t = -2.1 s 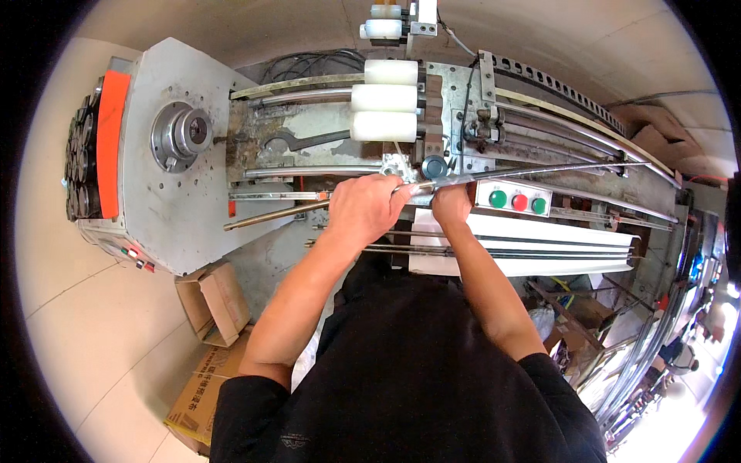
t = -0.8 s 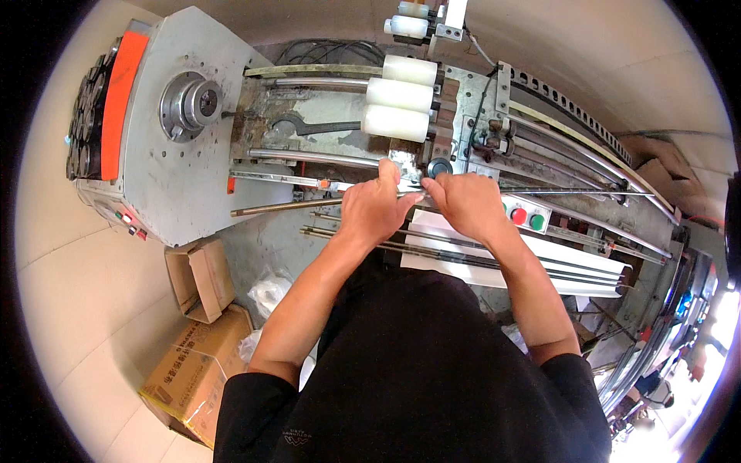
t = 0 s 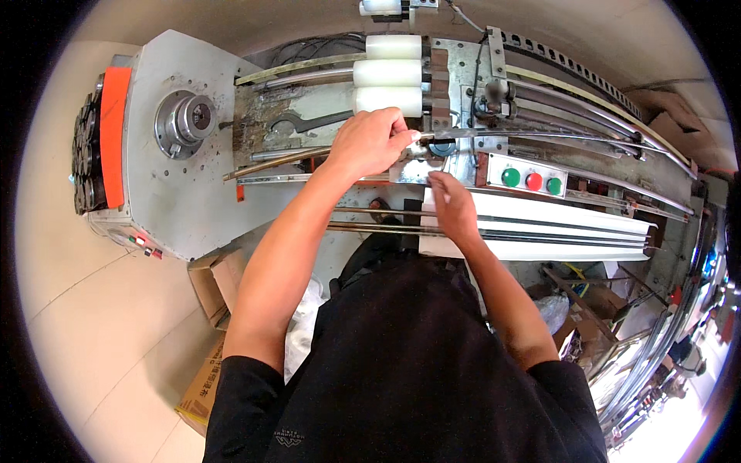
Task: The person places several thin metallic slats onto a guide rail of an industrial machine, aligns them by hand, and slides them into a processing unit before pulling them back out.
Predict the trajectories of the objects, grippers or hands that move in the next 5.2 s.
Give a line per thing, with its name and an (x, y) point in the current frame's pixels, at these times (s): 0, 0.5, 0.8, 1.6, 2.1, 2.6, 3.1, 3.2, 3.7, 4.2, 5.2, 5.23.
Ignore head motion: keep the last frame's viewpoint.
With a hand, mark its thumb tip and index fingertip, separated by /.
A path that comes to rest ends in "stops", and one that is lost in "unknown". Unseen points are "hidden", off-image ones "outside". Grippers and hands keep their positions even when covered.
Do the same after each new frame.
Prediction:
long thin dark rod with brass-coloured end: (446, 134) (439, 141) (449, 139) (462, 139) (459, 146) (458, 149) (458, 129) (455, 131) (463, 147) (500, 212) (502, 236) (501, 237)
left hand: (411, 135)/(394, 140) (416, 141)/(398, 146) (413, 139)/(397, 146) (410, 144)/(408, 138) (398, 161)/(404, 139) (406, 158)/(405, 146) (413, 134)/(403, 129) (413, 137)/(404, 130) (413, 159)/(407, 148) (394, 226)/(394, 205) (342, 238)/(336, 230) (343, 237)/(337, 229)
right hand: (435, 188)/(433, 169) (403, 162)/(401, 152) (392, 179)/(400, 164) (417, 176)/(432, 169) (416, 175)/(413, 184) (417, 165)/(411, 171) (395, 194)/(395, 186) (394, 172)/(394, 163) (393, 187)/(389, 169) (512, 195)/(498, 197) (513, 227)/(504, 230) (513, 227)/(504, 231)

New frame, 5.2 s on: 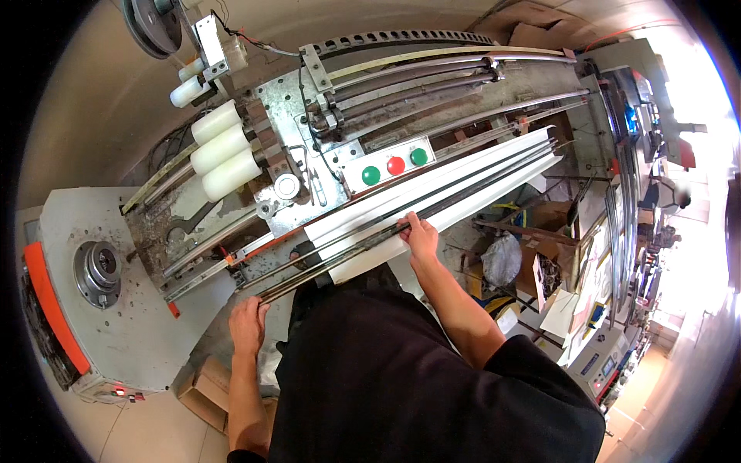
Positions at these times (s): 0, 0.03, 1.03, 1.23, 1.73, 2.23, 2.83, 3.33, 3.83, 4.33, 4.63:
long thin dark rod with brass-coloured end: (394, 213) (394, 213) (307, 243) (218, 232) (192, 119) (191, 123) (161, 145) (143, 143) (135, 123) (132, 96) (144, 95)
left hand: (267, 306)/(259, 302) (267, 305)/(259, 301) (249, 282)/(242, 276) (238, 260)/(230, 246) (230, 176)/(223, 174) (236, 171)/(218, 171) (239, 172)/(221, 174) (237, 179)/(233, 191) (232, 185)/(230, 193) (234, 175)/(231, 200) (230, 178)/(226, 179)
right hand: (410, 211)/(404, 219) (410, 211)/(404, 220) (391, 218)/(389, 209) (357, 206)/(352, 196) (297, 140)/(292, 130) (296, 130)/(293, 121) (227, 147)/(227, 146) (251, 199)/(236, 197) (236, 189)/(239, 203) (234, 192)/(236, 198) (243, 189)/(248, 197)

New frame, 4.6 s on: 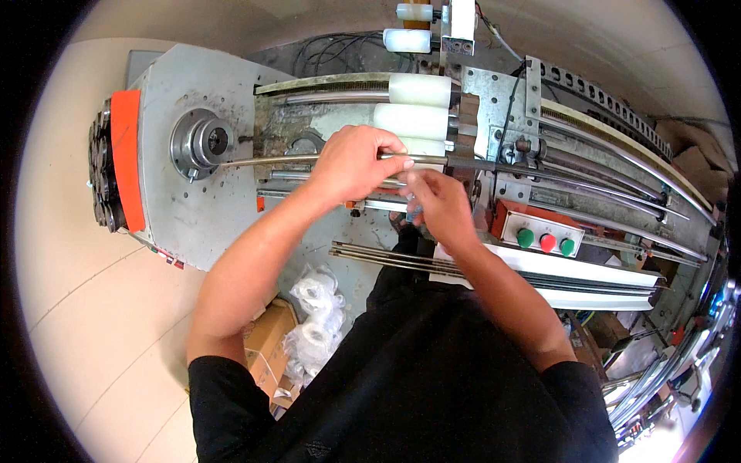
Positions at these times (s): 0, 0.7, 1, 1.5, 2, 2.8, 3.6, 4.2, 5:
long thin dark rod with brass-coloured end: (461, 162) (477, 151) (480, 148) (513, 161) (504, 165) (472, 142) (492, 147) (492, 146) (448, 137)
left hand: (407, 163)/(400, 157) (350, 145)/(348, 137) (347, 144)/(344, 127) (400, 178)/(405, 136) (423, 180)/(432, 144) (375, 172)/(384, 127) (376, 173)/(387, 135) (315, 151)/(318, 114) (295, 152)/(292, 116)
right hand: (413, 179)/(410, 184) (490, 159)/(496, 149) (494, 157)/(493, 147) (594, 167)/(612, 158) (661, 202)/(654, 196) (655, 207)/(647, 212) (537, 174)/(564, 141) (530, 177)/(555, 143) (471, 173)/(489, 134)

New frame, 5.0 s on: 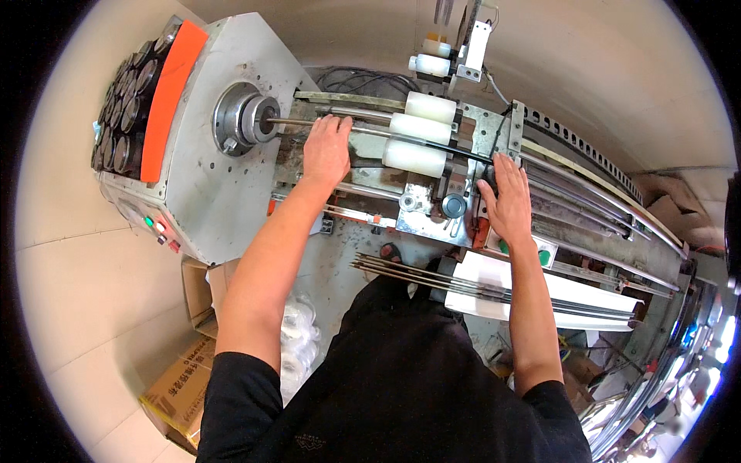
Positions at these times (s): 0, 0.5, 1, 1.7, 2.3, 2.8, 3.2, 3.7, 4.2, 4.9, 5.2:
long thin dark rod with brass-coloured end: (469, 154) (440, 146) (420, 143) (370, 138) (333, 135) (302, 134) (283, 134) (267, 133) (269, 132) (285, 133) (280, 132)
left hand: (340, 149)/(347, 118) (331, 147)/(335, 120) (319, 147)/(322, 125) (303, 146)/(305, 120) (261, 142)/(261, 121) (243, 142)/(243, 125) (233, 143)/(233, 126) (225, 143)/(225, 127) stops
right hand: (483, 183)/(498, 156) (462, 175)/(477, 150) (442, 168)/(463, 147) (371, 160)/(393, 136) (316, 152)/(334, 129) (281, 147)/(298, 126) (263, 146)/(276, 126) (247, 146)/(259, 127) (248, 146)/(260, 127) unknown

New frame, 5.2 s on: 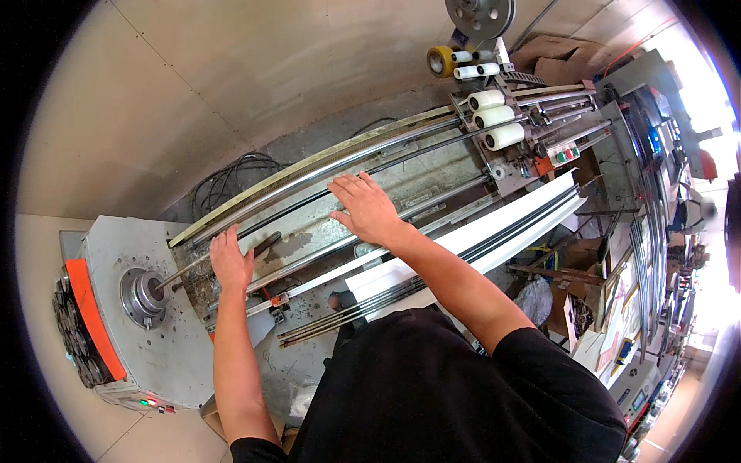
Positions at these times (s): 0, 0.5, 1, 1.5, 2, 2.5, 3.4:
long thin dark rod with brass-coloured end: (333, 189) (366, 174) (404, 157) (450, 141) (483, 131) (493, 127) (517, 120)
left hand: (248, 251)/(235, 225) (267, 244)/(250, 215) (307, 225)/(290, 194) (348, 207)/(334, 173) (387, 192)/(380, 156) (418, 179)/(415, 142) (468, 127)/(455, 109)
right hand: (333, 214)/(332, 183) (375, 199)/(372, 167) (467, 147)/(472, 123) (510, 132)/(514, 116) (526, 128)/(528, 111) unknown

